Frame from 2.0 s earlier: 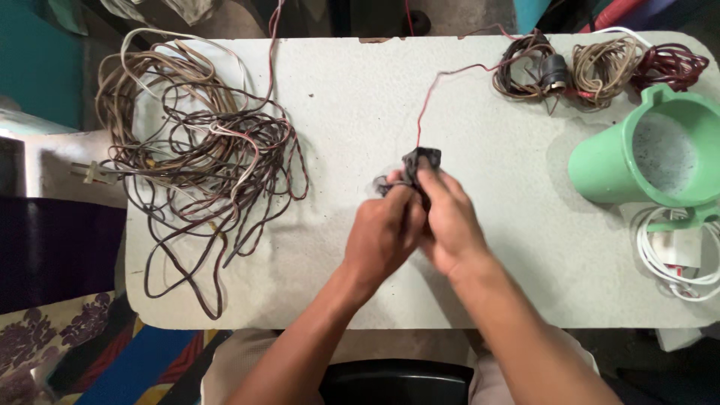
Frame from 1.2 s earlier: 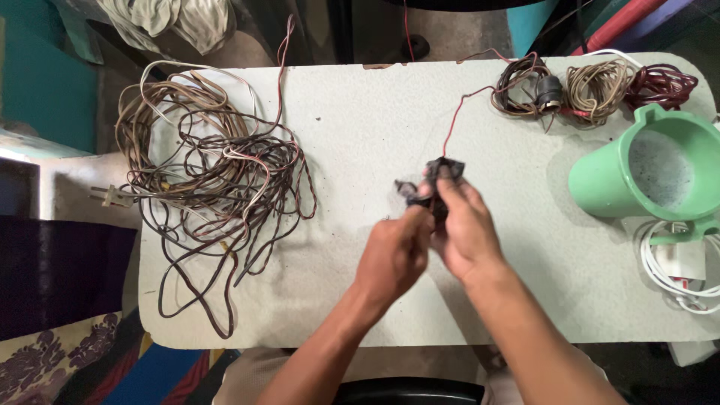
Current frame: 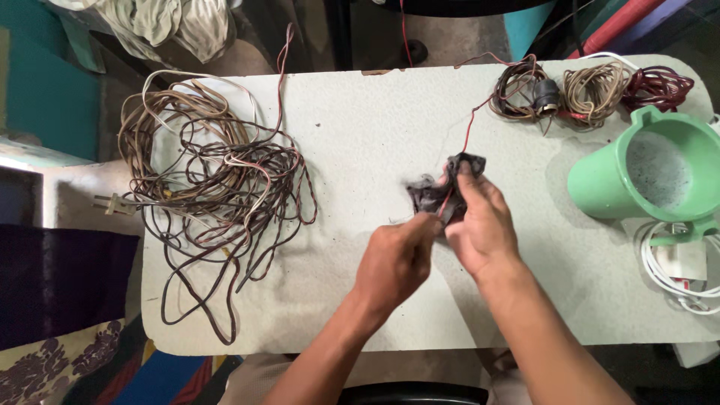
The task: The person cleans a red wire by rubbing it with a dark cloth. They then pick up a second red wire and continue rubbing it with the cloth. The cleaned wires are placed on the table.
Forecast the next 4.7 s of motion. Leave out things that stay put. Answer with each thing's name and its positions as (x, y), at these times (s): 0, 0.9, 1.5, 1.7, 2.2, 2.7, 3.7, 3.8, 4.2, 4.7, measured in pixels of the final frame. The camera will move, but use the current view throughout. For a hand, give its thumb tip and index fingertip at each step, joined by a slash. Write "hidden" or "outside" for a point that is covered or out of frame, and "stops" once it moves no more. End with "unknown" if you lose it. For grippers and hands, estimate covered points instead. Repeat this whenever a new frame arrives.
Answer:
dark gray cloth: (446, 189) (461, 182) (440, 187) (420, 191) (422, 190) (428, 191) (421, 191) (417, 195) (419, 195) (413, 192)
thin red wire: (471, 119) (484, 129) (466, 138) (445, 136) (446, 132) (452, 130) (444, 133) (442, 135) (439, 135) (435, 143)
left hand: (428, 233)/(436, 226) (449, 258)/(446, 243) (433, 228)/(443, 231) (416, 212)/(424, 216) (412, 216)/(415, 215) (413, 223)/(419, 218) (414, 208)/(417, 202) (409, 211)/(407, 221) (413, 215)/(406, 233) (405, 207)/(412, 213)
right hand: (465, 169)/(452, 170) (482, 160)/(470, 160) (452, 168)/(439, 176) (422, 187)/(407, 195) (429, 187)/(414, 194) (445, 173)/(441, 179) (431, 177)/(418, 183) (422, 183)/(410, 189) (428, 185)/(416, 196) (423, 182)/(402, 186)

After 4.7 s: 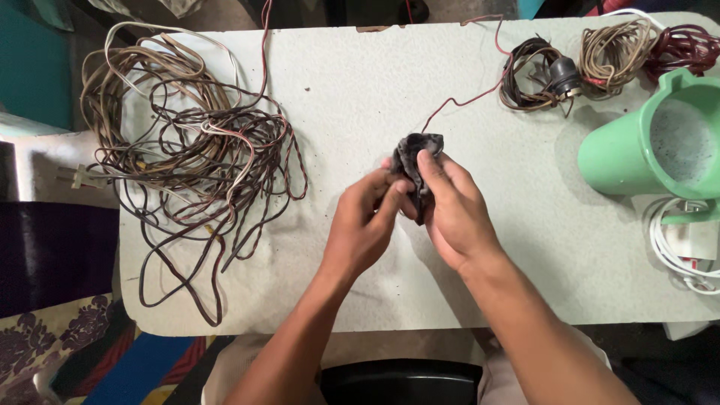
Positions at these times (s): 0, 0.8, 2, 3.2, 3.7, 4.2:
dark gray cloth: (414, 163) (436, 160) (469, 154) (414, 174) (451, 167) (455, 169)
thin red wire: (441, 107) (459, 100) (482, 146) (424, 137) (425, 145) (445, 168)
left hand: (406, 180)/(412, 186) (411, 201)/(421, 178) (443, 222)/(449, 214) (398, 179)/(408, 186) (416, 189)/(428, 196) (429, 197)/(439, 204)
right hand: (426, 152)/(403, 156) (477, 123)/(447, 123) (502, 112)/(485, 116) (413, 157)/(396, 165) (462, 120)/(446, 115) (471, 121)/(461, 120)

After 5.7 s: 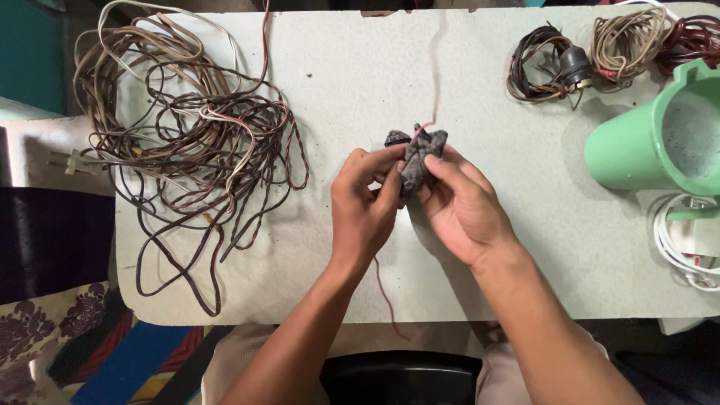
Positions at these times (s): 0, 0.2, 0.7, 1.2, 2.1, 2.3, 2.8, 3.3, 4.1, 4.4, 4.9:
dark gray cloth: (416, 158) (412, 173) (430, 154) (410, 166) (400, 154) (451, 150) (468, 138) (440, 153) (450, 175) (449, 178) (440, 194)
thin red wire: (423, 127) (421, 128) (455, 121) (422, 131) (420, 109) (465, 156) (481, 150) (409, 152) (419, 171) (431, 193) (398, 160)
left hand: (401, 168)/(405, 149) (397, 166)/(388, 140) (403, 171)/(401, 163) (397, 170)/(401, 165) (417, 188)/(405, 200) (442, 208)/(445, 201) (453, 203)/(455, 197) (396, 160)/(410, 166) (403, 190)/(396, 215) (412, 213)/(399, 230) (419, 191)/(414, 160)
right hand: (434, 158)/(419, 138) (420, 164)/(399, 154) (447, 144)/(444, 130) (430, 152)/(402, 149) (429, 137)/(399, 153) (485, 115)/(452, 143) (497, 103)/(467, 137) (458, 121)/(422, 144) (446, 129)/(426, 128) (440, 137)/(430, 142) (420, 162)/(412, 169)

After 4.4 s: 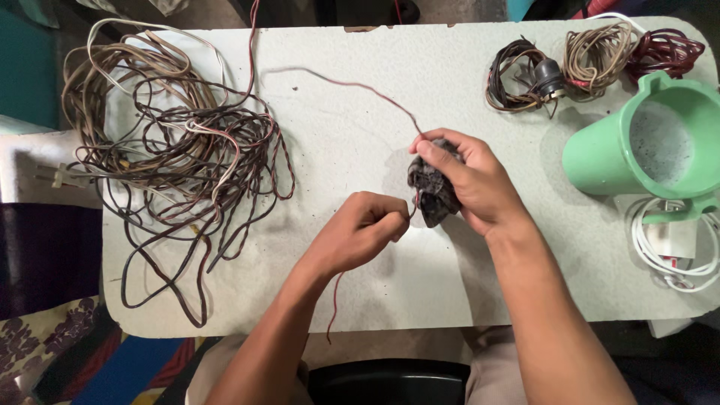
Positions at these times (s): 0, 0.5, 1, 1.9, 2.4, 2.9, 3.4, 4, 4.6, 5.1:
dark gray cloth: (433, 186) (425, 201) (422, 152) (402, 171) (400, 191) (419, 167) (432, 162) (403, 174) (458, 143) (411, 177)
thin red wire: (416, 200) (384, 169) (383, 168) (371, 156) (385, 172) (400, 182) (411, 189) (385, 186) (424, 202) (395, 176)
left hand: (399, 219)/(386, 236) (404, 198)/(400, 169) (388, 181)/(378, 163) (372, 169)/(381, 156) (380, 180)/(352, 162) (396, 193)/(367, 157) (409, 198)/(389, 177) (388, 190)/(389, 191) (412, 219)/(420, 218) (396, 183)/(395, 184)
right hand: (423, 147)/(414, 151) (405, 170)/(398, 178) (435, 152)/(451, 116) (428, 157)/(405, 154) (396, 185)/(377, 166) (431, 136)/(416, 136) (444, 133)/(433, 134) (396, 161)/(390, 156) (473, 117)/(461, 118) (403, 162)/(398, 157)

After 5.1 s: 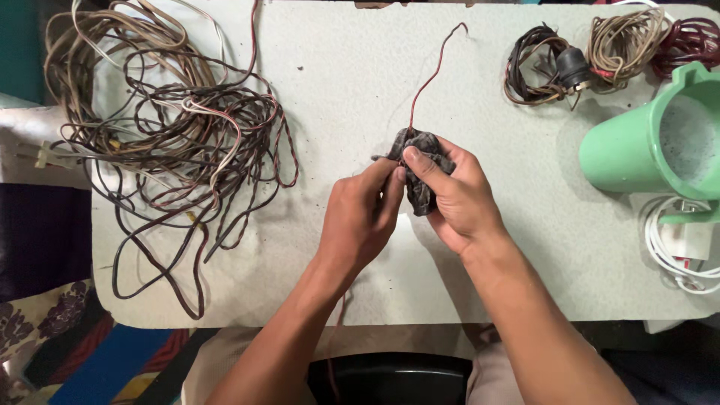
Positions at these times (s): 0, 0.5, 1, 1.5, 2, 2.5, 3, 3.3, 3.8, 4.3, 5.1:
dark gray cloth: (419, 166) (434, 156) (516, 122) (412, 165) (414, 164) (459, 135) (442, 149) (482, 130) (495, 126) (466, 131) (474, 121)
thin red wire: (401, 165) (412, 172) (429, 195) (379, 156) (390, 170) (406, 170) (407, 170) (417, 182) (434, 177) (412, 171) (423, 181)
left hand: (402, 173)/(401, 173) (411, 183)/(414, 196) (422, 212)/(426, 215) (380, 158)/(384, 161) (397, 174)/(393, 184) (397, 179)/(389, 160) (406, 175)/(401, 161) (423, 189)/(430, 177) (408, 197)/(435, 169) (407, 176)/(421, 182) (420, 185)/(416, 206)
right hand: (411, 150)/(404, 144) (434, 132)/(424, 131) (534, 97)/(523, 92) (400, 149)/(397, 141) (412, 148)/(406, 143) (497, 98)/(461, 107) (448, 123)/(443, 123) (497, 99)/(494, 98) (503, 93)/(504, 88) (497, 93)/(468, 101) (487, 96)/(483, 88)

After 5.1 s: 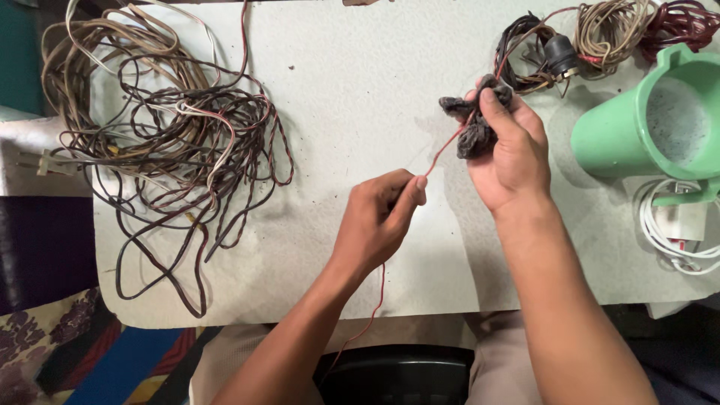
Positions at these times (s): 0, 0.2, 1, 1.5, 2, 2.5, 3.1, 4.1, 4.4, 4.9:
dark gray cloth: (476, 117) (457, 133) (425, 158) (451, 137) (437, 157) (455, 141) (451, 139) (472, 119) (472, 129) (487, 126)
thin red wire: (425, 178) (407, 173) (378, 271) (383, 267) (385, 273) (390, 278) (366, 279) (384, 297) (387, 299) (377, 279)
left hand: (423, 181)/(419, 203) (415, 173)/(425, 185) (412, 164)/(412, 192) (413, 166)/(418, 198) (414, 167)/(397, 201) (419, 168)/(403, 201) (417, 175)/(396, 210) (434, 193)/(412, 217) (441, 199)/(415, 223) (409, 175)/(404, 209)
right hand: (488, 92)/(484, 84) (461, 109)/(454, 102) (413, 142)/(407, 144) (468, 101)/(448, 102) (441, 122)/(423, 127) (467, 102)/(450, 108) (465, 106)/(453, 102) (467, 101)/(464, 101) (488, 101)/(475, 107) (516, 98)/(497, 98)

